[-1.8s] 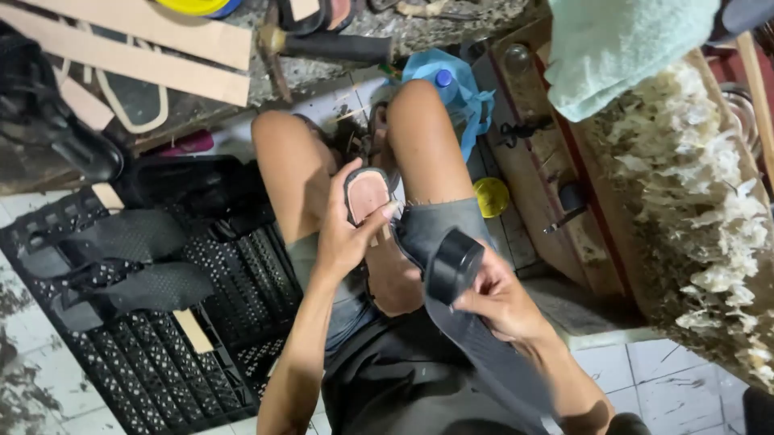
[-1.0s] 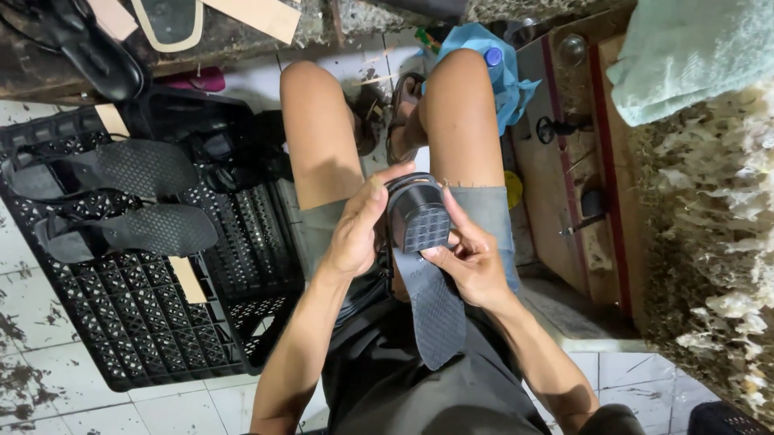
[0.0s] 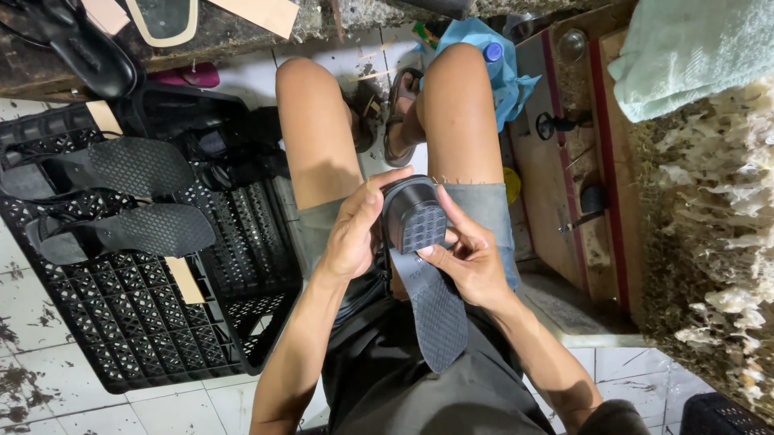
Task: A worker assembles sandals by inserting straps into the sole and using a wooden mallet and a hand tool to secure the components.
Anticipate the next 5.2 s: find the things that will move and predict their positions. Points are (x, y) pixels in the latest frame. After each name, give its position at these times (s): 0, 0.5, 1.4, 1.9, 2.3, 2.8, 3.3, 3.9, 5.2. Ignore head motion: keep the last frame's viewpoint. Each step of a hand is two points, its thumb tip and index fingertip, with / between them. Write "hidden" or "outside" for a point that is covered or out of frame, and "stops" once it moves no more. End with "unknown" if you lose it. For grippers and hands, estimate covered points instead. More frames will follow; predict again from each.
black rubber outsole with block heel: (427, 273) (421, 274) (398, 255) (371, 238) (368, 214) (422, 199) (440, 229) (436, 230) (434, 225)
black strappy sandal upper with tan underside: (394, 251) (388, 259) (381, 187) (373, 177) (376, 174) (404, 173) (413, 187) stops
left hand: (376, 192)/(408, 170) (378, 203)/(395, 166) (357, 248)/(338, 175) (340, 233)/(308, 178) (321, 214)/(301, 182) (370, 264)/(353, 214) (417, 260)/(412, 232) (420, 269)/(410, 240) (416, 250)/(406, 251)
right hand: (425, 248)/(443, 184) (418, 247)/(435, 183) (402, 235)/(385, 183) (382, 214)/(329, 191) (402, 243)/(344, 183) (464, 175)/(447, 154) (439, 252)/(437, 221) (421, 232)/(431, 220) (423, 222)/(433, 217)

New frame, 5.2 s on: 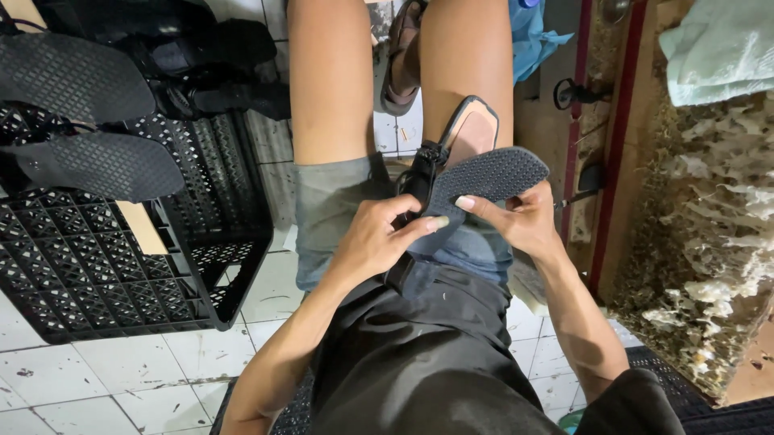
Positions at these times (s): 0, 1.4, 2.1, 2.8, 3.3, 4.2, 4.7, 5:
black rubber outsole with block heel: (462, 199) (449, 207) (418, 234) (405, 231) (406, 230) (408, 240) (406, 229) (401, 224)
black strappy sandal upper with tan underside: (447, 151) (451, 154) (409, 172) (406, 170) (409, 164) (423, 174) (408, 162) (401, 151)
left hand: (438, 225)/(423, 223) (446, 190)/(428, 192) (394, 219)/(378, 184) (367, 219)/(360, 206) (374, 213)/(366, 204) (374, 217)/(367, 211) (383, 206)/(381, 204) (388, 194)/(373, 204)
right hand: (450, 194)/(464, 190) (467, 188)/(477, 180) (441, 204)/(458, 190) (442, 196)/(457, 174) (444, 189)/(462, 170) (438, 199)/(449, 173) (433, 187)/(429, 151) (422, 176)/(420, 147)

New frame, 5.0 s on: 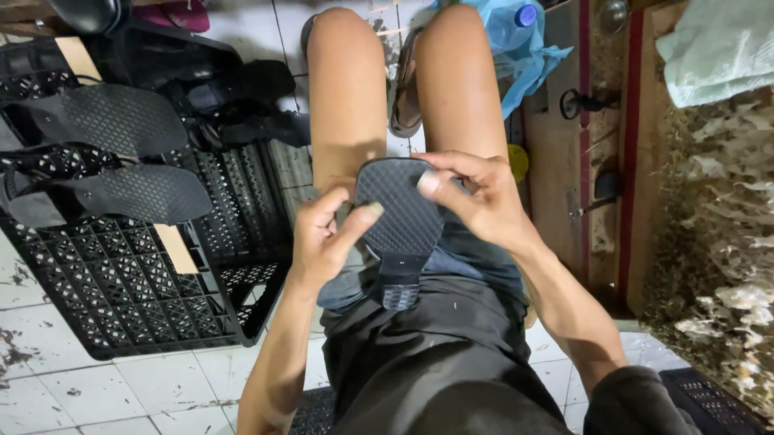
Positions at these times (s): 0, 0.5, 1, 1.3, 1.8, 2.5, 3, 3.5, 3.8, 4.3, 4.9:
black rubber outsole with block heel: (400, 230) (386, 224) (379, 210) (401, 200) (416, 199) (419, 198) (404, 203) (424, 202) (435, 203) (445, 203) (455, 206)
black strappy sandal upper with tan underside: (397, 162) (397, 175) (398, 188) (401, 183) (416, 179) (418, 179) (413, 181) (432, 182) (439, 182) (448, 183) (452, 186)
left hand: (384, 201)/(373, 212) (373, 202)/(358, 214) (364, 223)/(332, 194) (403, 217)/(389, 184) (418, 198)/(410, 183) (414, 197)/(407, 193) (397, 202)/(398, 189) (430, 207)/(427, 181) (443, 204)/(438, 185) (445, 200)/(444, 185) (452, 202)/(455, 183)
right hand: (419, 185)/(415, 158) (422, 190)/(410, 168) (429, 215)/(440, 158) (430, 193)/(429, 176) (437, 190)/(430, 198) (428, 190)/(436, 192) (430, 196)/(435, 196) (448, 195)/(451, 195) (453, 197)/(449, 203) (462, 198)/(454, 203) (468, 200)/(474, 201)

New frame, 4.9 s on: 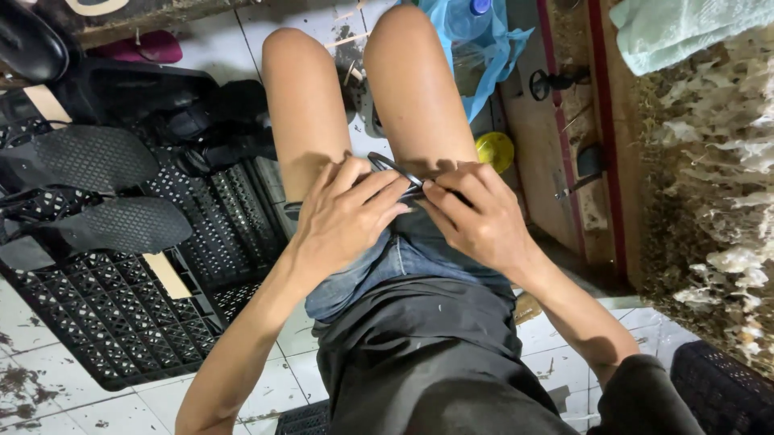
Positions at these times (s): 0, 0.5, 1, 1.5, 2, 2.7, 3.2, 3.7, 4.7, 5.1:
black rubber outsole with block heel: (409, 202) (421, 197) (432, 191) (440, 191) (436, 193) (431, 197) (430, 199) (431, 204) (460, 116) (464, 114)
black strappy sandal upper with tan underside: (403, 182) (403, 177) (413, 172) (420, 173) (414, 174) (405, 169) (403, 168) (401, 168) (415, 116) (412, 114)
left hand: (405, 199)/(405, 179) (407, 192)/(408, 191) (414, 188)/(413, 174) (404, 189)/(420, 174) (397, 197)/(419, 182) (395, 193)/(415, 180) (398, 192)/(413, 179) (400, 194)/(411, 186) (458, 253)/(390, 198) (438, 239)/(394, 202)
right hand: (421, 194)/(426, 194) (445, 176)/(441, 162) (459, 173)/(451, 153) (464, 211)/(471, 169) (456, 211)/(461, 179) (442, 208)/(440, 177) (435, 205)/(431, 176) (431, 206)/(427, 174) (463, 207)/(452, 164) (456, 217)/(458, 181)

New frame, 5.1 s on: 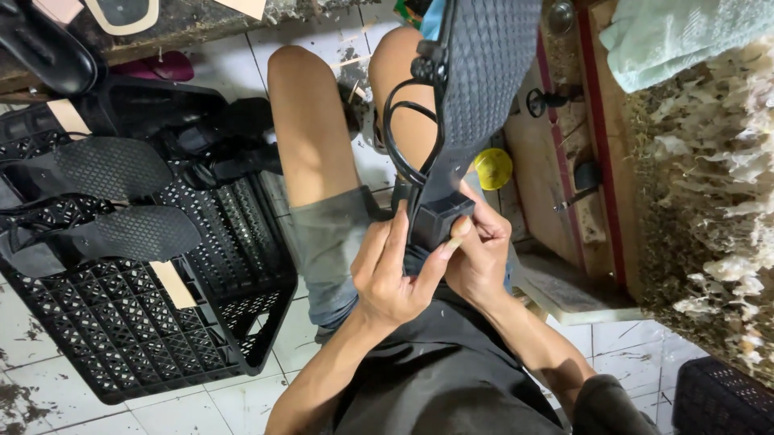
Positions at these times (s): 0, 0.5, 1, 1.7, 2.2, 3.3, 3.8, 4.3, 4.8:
black rubber outsole with block heel: (469, 127) (475, 127) (412, 133) (402, 167) (393, 199) (399, 241) (371, 212) (380, 210) (384, 218)
black strappy sandal upper with tan underside: (421, 127) (423, 131) (365, 169) (373, 193) (436, 192) (369, 262) (351, 226) (362, 213) (366, 221)
left hand: (447, 242)/(405, 207) (454, 238)/(410, 193) (403, 210)/(402, 220) (398, 210)/(360, 189) (399, 214)/(393, 228) (359, 229)/(356, 185) (342, 181)/(353, 133) (363, 177)/(360, 126) (367, 193)/(360, 134)
right hand: (462, 225)/(463, 191) (458, 225)/(472, 184) (435, 253)/(458, 209) (433, 222)/(434, 236) (416, 226)/(432, 235) (405, 201)/(407, 190) unknown

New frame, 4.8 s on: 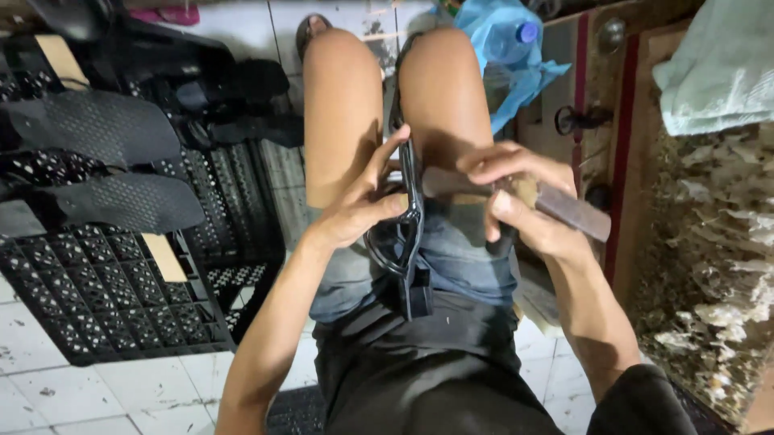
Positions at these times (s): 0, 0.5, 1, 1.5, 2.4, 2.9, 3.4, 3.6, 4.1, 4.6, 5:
black rubber outsole with block heel: (416, 232) (427, 234) (435, 230) (431, 235) (444, 253) (448, 282) (447, 308) (445, 309) (451, 328) (460, 348) (481, 355)
black strappy sandal upper with tan underside: (397, 232) (409, 233) (417, 229) (414, 234) (419, 253) (434, 281) (431, 307) (430, 308) (435, 323) (443, 351) (462, 361)
cobbler's hammer with black handle: (518, 199) (527, 202) (538, 211) (523, 234) (562, 265) (618, 351) (615, 355) (610, 341) (600, 320) (582, 301) (598, 301)
left hand: (404, 205)/(401, 137) (429, 210)/(418, 130) (441, 228)/(430, 133) (431, 225)/(419, 127) (445, 251)/(428, 179) (454, 320)/(441, 245) (461, 356)/(452, 289) (460, 356)/(453, 288) (458, 353)/(453, 302) (455, 342)/(456, 319) (475, 358)/(463, 328)
right hand: (487, 201)/(479, 179) (477, 212)/(480, 192) (493, 219)/(493, 201) (478, 234)/(480, 219) (531, 252)/(513, 247) (572, 353)/(545, 332) (551, 356)/(534, 347) (546, 344)/(529, 336) (541, 330)/(524, 319) (538, 320)/(513, 310) (568, 319)/(535, 301)

